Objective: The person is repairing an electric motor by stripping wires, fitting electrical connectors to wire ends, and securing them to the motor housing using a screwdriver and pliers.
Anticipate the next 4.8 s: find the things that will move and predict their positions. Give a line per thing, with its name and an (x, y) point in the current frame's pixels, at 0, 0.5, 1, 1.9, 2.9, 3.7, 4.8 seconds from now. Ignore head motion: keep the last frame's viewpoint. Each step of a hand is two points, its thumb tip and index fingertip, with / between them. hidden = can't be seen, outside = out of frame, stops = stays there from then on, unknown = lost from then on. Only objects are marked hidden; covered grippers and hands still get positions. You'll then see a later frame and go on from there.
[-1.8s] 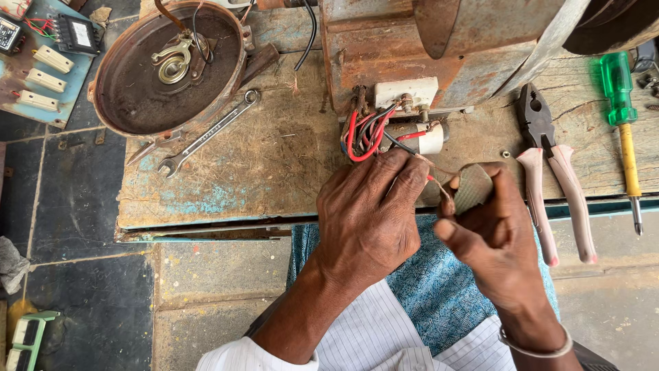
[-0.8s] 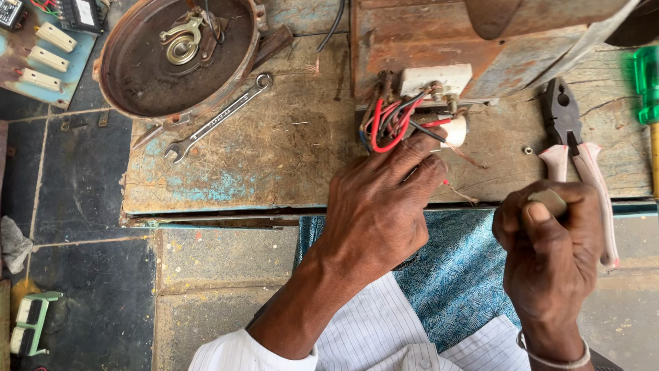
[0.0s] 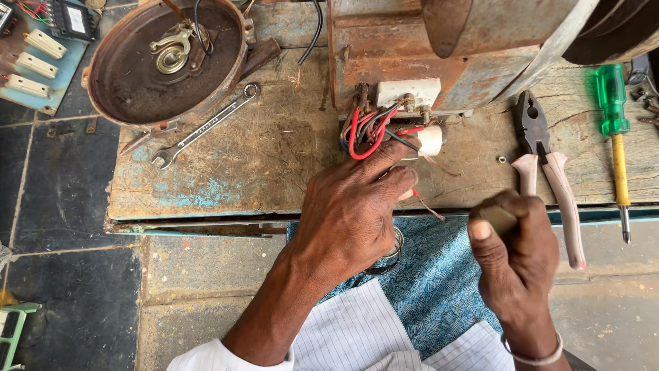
flat grey scraping blade: (497, 220) (443, 217) (433, 202) (444, 192) hidden (494, 239) (467, 213)
black wire with stripped end: (407, 143) (407, 143) (407, 143) (403, 153) (404, 152) (405, 157) (397, 153)
left hand: (387, 199)/(407, 186) (389, 199)/(415, 180) (390, 204)/(406, 193) (396, 195)/(414, 173) (400, 191)/(416, 173) (400, 194)/(413, 184) (394, 198)/(411, 185)
right hand: (475, 223)/(489, 212) (420, 220)/(438, 220) (405, 207)/(434, 192) (428, 193)/(431, 204) (495, 241)/(486, 258) (514, 214)/(496, 233) (429, 237)/(467, 205)

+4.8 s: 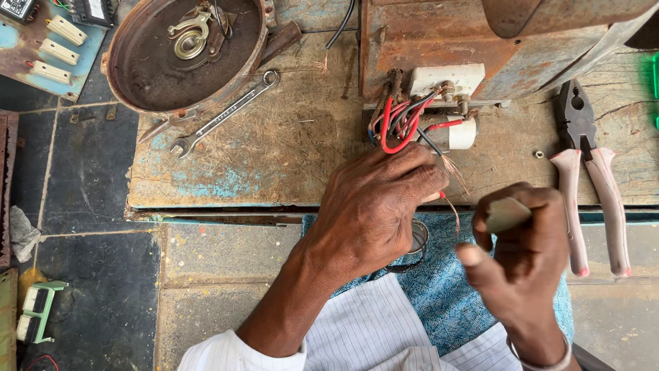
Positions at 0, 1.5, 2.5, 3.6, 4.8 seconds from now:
flat grey scraping blade: (506, 214) (451, 210) (454, 216) (439, 209) (454, 281)
red wire with stripped end: (443, 195) hidden (422, 204) hidden (417, 206)
left hand: (421, 194)/(443, 181) (403, 207)/(419, 193) (411, 212)/(429, 186) (403, 203)/(420, 190) (406, 195)/(420, 192)
right hand: (461, 240)/(504, 205) (417, 206)/(450, 195) (399, 233)/(456, 198) (405, 205)/(434, 193) (420, 277)/(439, 275)

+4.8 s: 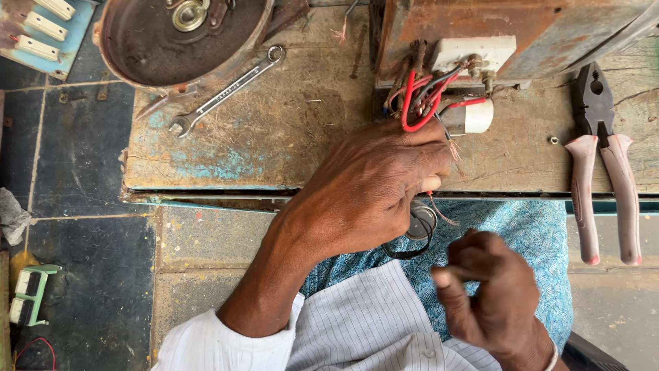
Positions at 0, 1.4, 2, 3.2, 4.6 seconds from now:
flat grey scraping blade: (465, 272) (439, 209) (474, 215) (444, 204) (534, 212)
left hand: (419, 183)/(434, 179) (419, 203)/(428, 177) (421, 192)/(435, 171) (420, 191)/(428, 177) (433, 182)/(435, 178)
right hand: (430, 268)/(449, 266) (416, 203)/(438, 195) (421, 232)/(476, 202) (418, 201)/(444, 190) (514, 217)/(520, 215)

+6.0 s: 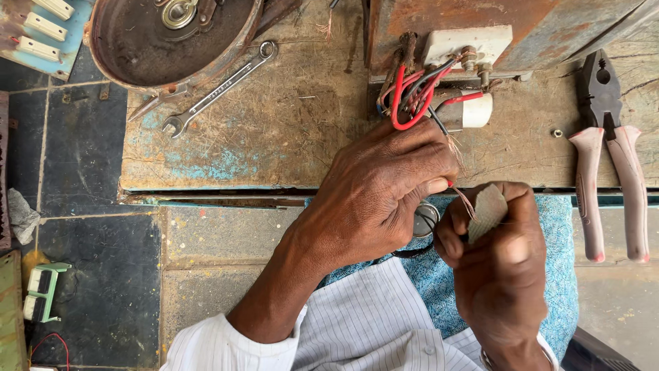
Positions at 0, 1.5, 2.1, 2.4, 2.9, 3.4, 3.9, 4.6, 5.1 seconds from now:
flat grey scraping blade: (487, 212) (494, 255) (471, 206) (500, 197) (461, 197) (576, 176) (468, 189) (549, 257) (469, 195)
red wire with stripped end: (451, 184) (442, 195) stops
left hand: (437, 183)/(450, 177) (438, 193)/(436, 190) (427, 188)/(425, 182) (434, 189)/(425, 185) (424, 185)/(426, 182) (434, 189)/(429, 182) (423, 187)/(434, 182) (436, 188)/(430, 189) (434, 189)/(430, 186)
right hand: (512, 231)/(484, 203) (456, 255)/(488, 234) (424, 207)/(475, 181) (444, 212)/(500, 188) (426, 201)/(464, 180) (584, 186)/(572, 201) (428, 202)/(461, 181) (494, 279)/(527, 264) (430, 226)/(476, 186)

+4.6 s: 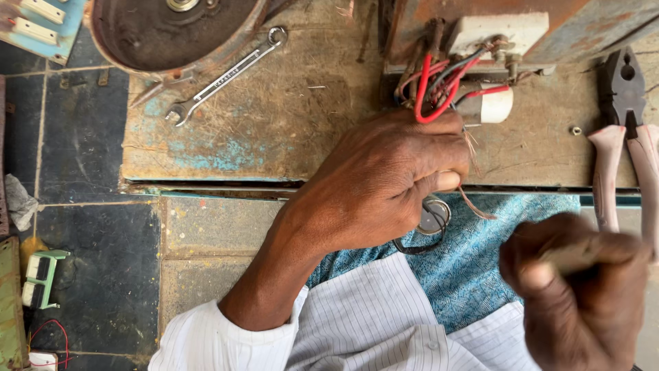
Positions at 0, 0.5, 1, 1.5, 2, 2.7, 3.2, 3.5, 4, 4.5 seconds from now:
flat grey scraping blade: (569, 257) (486, 190) (565, 245) (558, 177) (483, 191) (554, 174) (484, 189) (485, 192) (593, 233) (501, 184)
red wire with stripped end: (460, 190) (459, 189) (465, 189) (455, 189) (455, 189) (453, 190) (461, 187) (461, 184) (461, 178) (467, 178)
left hand: (450, 182)/(444, 183) (448, 183)/(445, 180) (461, 185)/(462, 181) (444, 180)/(446, 173) (436, 189)/(445, 173) (450, 177)/(443, 169) (437, 179)/(458, 165) (455, 175)/(459, 169) (447, 171)/(461, 169) (464, 183)/(463, 170)
right hand: (510, 278)/(544, 264) (444, 221)/(493, 181) (514, 260)/(543, 251) (557, 194)/(562, 184) (433, 198)/(487, 175) (545, 194)/(560, 176) (440, 193)/(489, 175) (449, 189)/(483, 191) (553, 250)/(564, 236) (451, 206)/(513, 167)

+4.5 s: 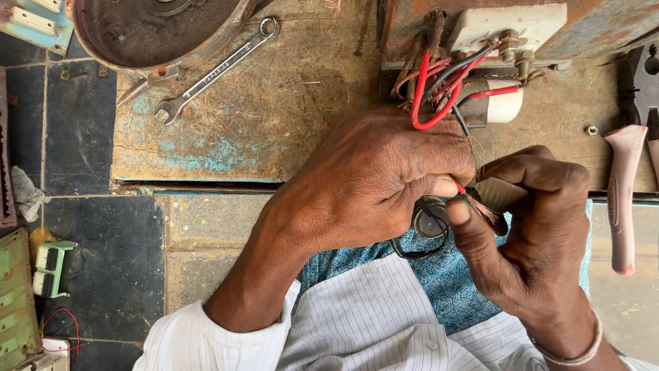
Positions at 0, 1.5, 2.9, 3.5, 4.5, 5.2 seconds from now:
flat grey scraping blade: (500, 194) (486, 245) hidden outside stops
red wire with stripped end: (461, 190) (452, 204) (457, 190) (458, 182) (449, 180) (460, 169)
black wire with stripped end: (462, 124) (462, 124) (462, 124) (462, 124) (462, 124) (471, 84)
left hand: (458, 195)/(457, 181) (452, 199)/(460, 184) (453, 189)/(459, 180) (433, 181)/(466, 167) (445, 180)/(452, 170) (464, 171)/(470, 154)
right hand: (446, 215)/(515, 173) (454, 235)/(490, 215) outside (643, 153)/(652, 143) (477, 230)/(481, 217) (533, 123)/(490, 128)

